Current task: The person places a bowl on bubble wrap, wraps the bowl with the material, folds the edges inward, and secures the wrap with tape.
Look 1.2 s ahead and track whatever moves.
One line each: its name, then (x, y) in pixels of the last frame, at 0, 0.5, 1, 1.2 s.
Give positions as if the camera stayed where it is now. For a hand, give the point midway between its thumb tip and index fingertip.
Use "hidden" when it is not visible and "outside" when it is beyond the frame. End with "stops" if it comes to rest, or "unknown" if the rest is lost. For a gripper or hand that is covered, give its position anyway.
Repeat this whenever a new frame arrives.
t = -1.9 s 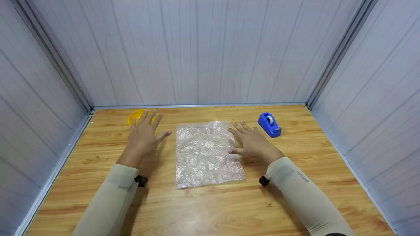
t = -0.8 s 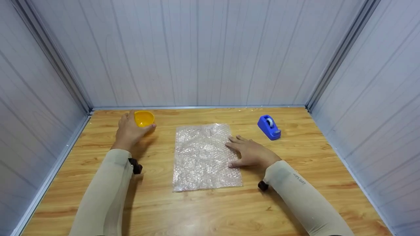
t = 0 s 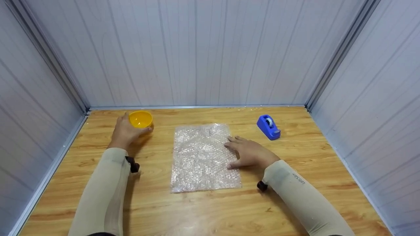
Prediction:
yellow bowl: (140, 120) (140, 121) (152, 119) (159, 121)
left hand: (136, 119) (136, 120) (149, 118) (157, 119)

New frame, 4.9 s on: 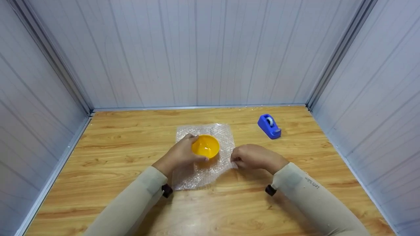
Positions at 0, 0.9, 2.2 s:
right hand: (231, 162) (217, 139) (225, 129)

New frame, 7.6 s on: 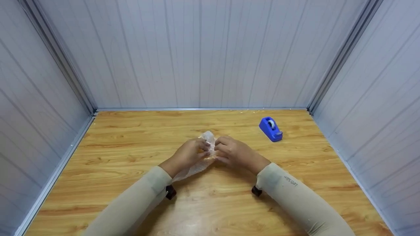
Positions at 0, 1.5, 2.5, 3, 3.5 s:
left hand: (208, 153) (176, 174) (179, 167) (187, 150) (196, 141)

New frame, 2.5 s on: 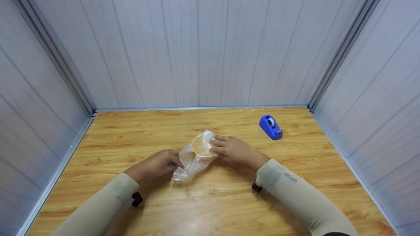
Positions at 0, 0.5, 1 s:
left hand: (179, 167) (186, 150) (195, 141)

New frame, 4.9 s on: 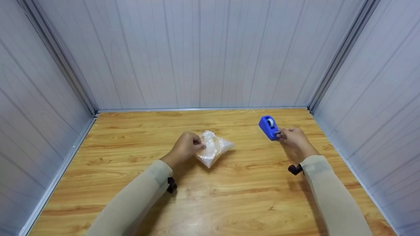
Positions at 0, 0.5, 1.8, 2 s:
right hand: (278, 129) (279, 137) (284, 138) (279, 138)

